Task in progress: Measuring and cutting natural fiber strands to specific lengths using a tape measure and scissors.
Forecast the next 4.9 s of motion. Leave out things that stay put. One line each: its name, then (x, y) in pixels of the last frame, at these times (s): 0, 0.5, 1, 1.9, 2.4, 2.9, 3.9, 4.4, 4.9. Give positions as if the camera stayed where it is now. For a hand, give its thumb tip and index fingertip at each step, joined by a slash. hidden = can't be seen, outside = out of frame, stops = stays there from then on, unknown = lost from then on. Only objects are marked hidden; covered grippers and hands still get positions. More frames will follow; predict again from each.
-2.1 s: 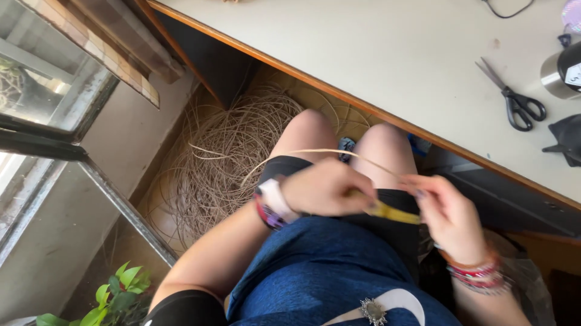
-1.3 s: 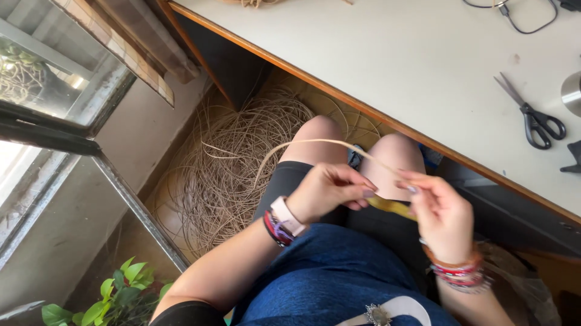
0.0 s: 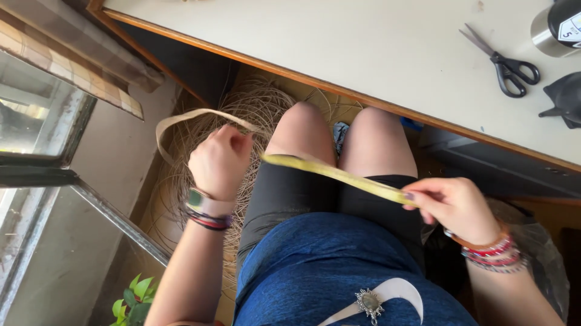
yellow tape measure: (334, 174) (355, 186) (347, 200) (369, 205) (355, 203) (346, 208) (345, 203) stops
black-handled scissors: (500, 62) (500, 62) (500, 62) (500, 62) (500, 62) (500, 62) (500, 63) (461, 101) (378, 167)
tan fiber strands: (250, 127) (254, 171) (229, 191) (348, 197) (341, 197) (327, 201) (422, 135) (382, 113) (363, 149)
left hand: (250, 137)/(240, 145) (325, 174)/(322, 176) (298, 174)/(301, 159) (315, 192)/(311, 199) (310, 193)/(301, 201) (305, 195)/(298, 204) (413, 139)/(415, 142) (371, 121)/(374, 124) (359, 155)/(360, 158)
right hand: (412, 196)/(401, 193) (397, 193)/(387, 187) (407, 207)/(401, 208) (425, 211)/(415, 211) (403, 208)/(395, 204) (389, 211)/(384, 209) (509, 97)/(521, 71) (454, 131)/(448, 113) (365, 201)/(364, 181)

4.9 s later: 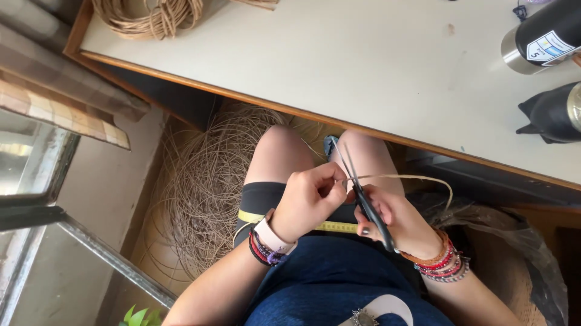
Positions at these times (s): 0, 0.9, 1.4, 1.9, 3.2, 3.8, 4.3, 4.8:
black-handled scissors: (361, 196) (384, 187) (415, 107) stops
tan fiber strands: (345, 179) (336, 177) (352, 175) (355, 178) (359, 196) (368, 214) (375, 222) (348, 185)
left hand: (341, 185)/(343, 189) (334, 188)/(334, 203) (352, 180)/(354, 199) (361, 167)/(361, 168) (320, 206)/(323, 208) (353, 223)/(354, 220) (372, 234)/(373, 200) (278, 189)/(278, 176)
right hand: (351, 231)/(350, 208) (379, 199)/(375, 196) (404, 135)/(385, 118) (367, 173)/(356, 177) (452, 209)/(437, 216) (405, 221)/(396, 227) (387, 225)/(385, 229) (452, 212)/(445, 214)

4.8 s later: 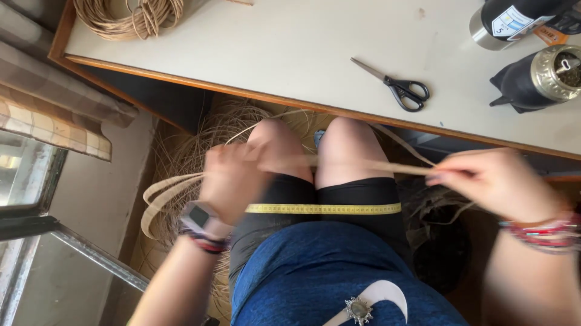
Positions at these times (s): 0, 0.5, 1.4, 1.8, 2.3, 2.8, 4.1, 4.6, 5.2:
tan fiber strands: (336, 163) (346, 157) (352, 191) (355, 162) (356, 165) (373, 190) (345, 165) (360, 188) (366, 187)
left hand: (269, 173)/(268, 160) (242, 167)/(247, 164) (352, 202)/(350, 157) (253, 165)/(252, 167) (296, 177)/(297, 180) (366, 198)/(361, 196) (276, 166)/(279, 153) (338, 192)/(336, 191) (361, 193)/(358, 181)
right hand: (435, 179)/(429, 182) (475, 177)/(464, 178) (392, 196)/(388, 194) (489, 179)/(478, 180) (445, 183)/(437, 182) (379, 191)/(378, 195) (434, 183)/(423, 184) (383, 188)/(379, 189) (376, 188)/(376, 192)

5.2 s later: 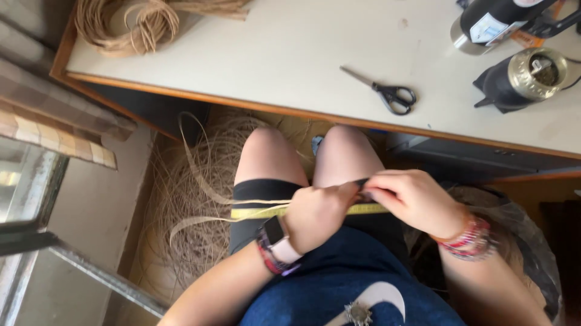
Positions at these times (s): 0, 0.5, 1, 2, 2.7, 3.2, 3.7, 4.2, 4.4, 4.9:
black-handled scissors: (379, 89) (379, 89) (377, 90) (351, 187) (375, 91) stops
tan fiber strands: (360, 191) (362, 193) (330, 158) (330, 191) (330, 159) (338, 141) (299, 139) (298, 184) (334, 169) (345, 189)
left hand: (356, 197)/(352, 185) (357, 203)/(354, 177) (326, 163)/(326, 178) (330, 201)/(331, 217) (328, 170)/(338, 183) (334, 136)/(351, 130) (225, 106)/(234, 104) (355, 192)/(353, 166) (305, 177)/(305, 178) (345, 201)/(338, 173)
right hand: (371, 191)/(371, 196) (382, 191)/(383, 196) (397, 111)/(393, 87) (354, 214)/(348, 210) (379, 116)/(370, 104) (336, 150)/(321, 157) (379, 169)/(376, 184) (361, 184)/(370, 189) (391, 172)/(392, 179) (366, 189)/(348, 184)

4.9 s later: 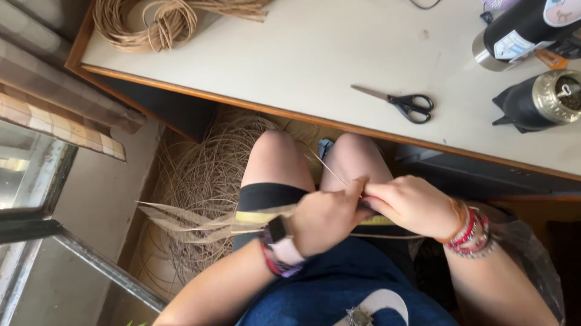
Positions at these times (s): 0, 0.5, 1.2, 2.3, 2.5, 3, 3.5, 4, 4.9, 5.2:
tan fiber strands: (359, 199) (332, 171) (338, 182) (349, 163) (348, 181) (353, 162) (357, 166) (369, 189) (354, 165) (360, 189)
left hand: (358, 212)/(353, 184) (275, 180)/(278, 170) (305, 185)/(308, 162) (259, 166)/(260, 167) (317, 184)/(312, 156) (272, 167)/(258, 167) (279, 176)/(285, 175) (353, 195)/(342, 195) (268, 173)/(270, 176) (358, 208)/(351, 168)
right hand: (379, 201)/(361, 194) (423, 188)/(427, 195) (415, 194)/(405, 190) (472, 181)/(481, 195) (415, 190)/(409, 192) (472, 185)/(485, 198) (458, 179)/(458, 188) (395, 192)/(405, 196) (453, 179)/(456, 189) (388, 190)/(392, 193)

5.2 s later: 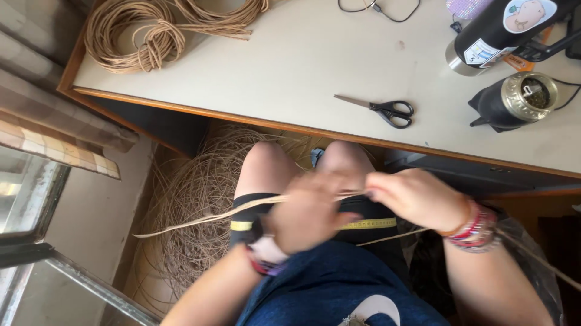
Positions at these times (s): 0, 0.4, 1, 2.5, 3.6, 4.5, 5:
black-handled scissors: (377, 107) (377, 107) (377, 107) (366, 199) (374, 99) stops
tan fiber strands: (350, 193) (333, 180) (354, 194) (335, 194) (343, 179) (352, 160) (300, 161)
left hand: (348, 211)/(339, 172) (249, 188)/(251, 191) (316, 200)/(312, 201) (325, 201)/(320, 204) (338, 192)/(348, 203) (353, 164)/(365, 170) (217, 128)/(225, 122)
right hand: (376, 192)/(380, 195) (424, 181)/(423, 190) (414, 192)/(399, 191) (373, 239)/(356, 214) (383, 134)/(373, 120) (345, 175)/(339, 190) (393, 188)/(394, 200)

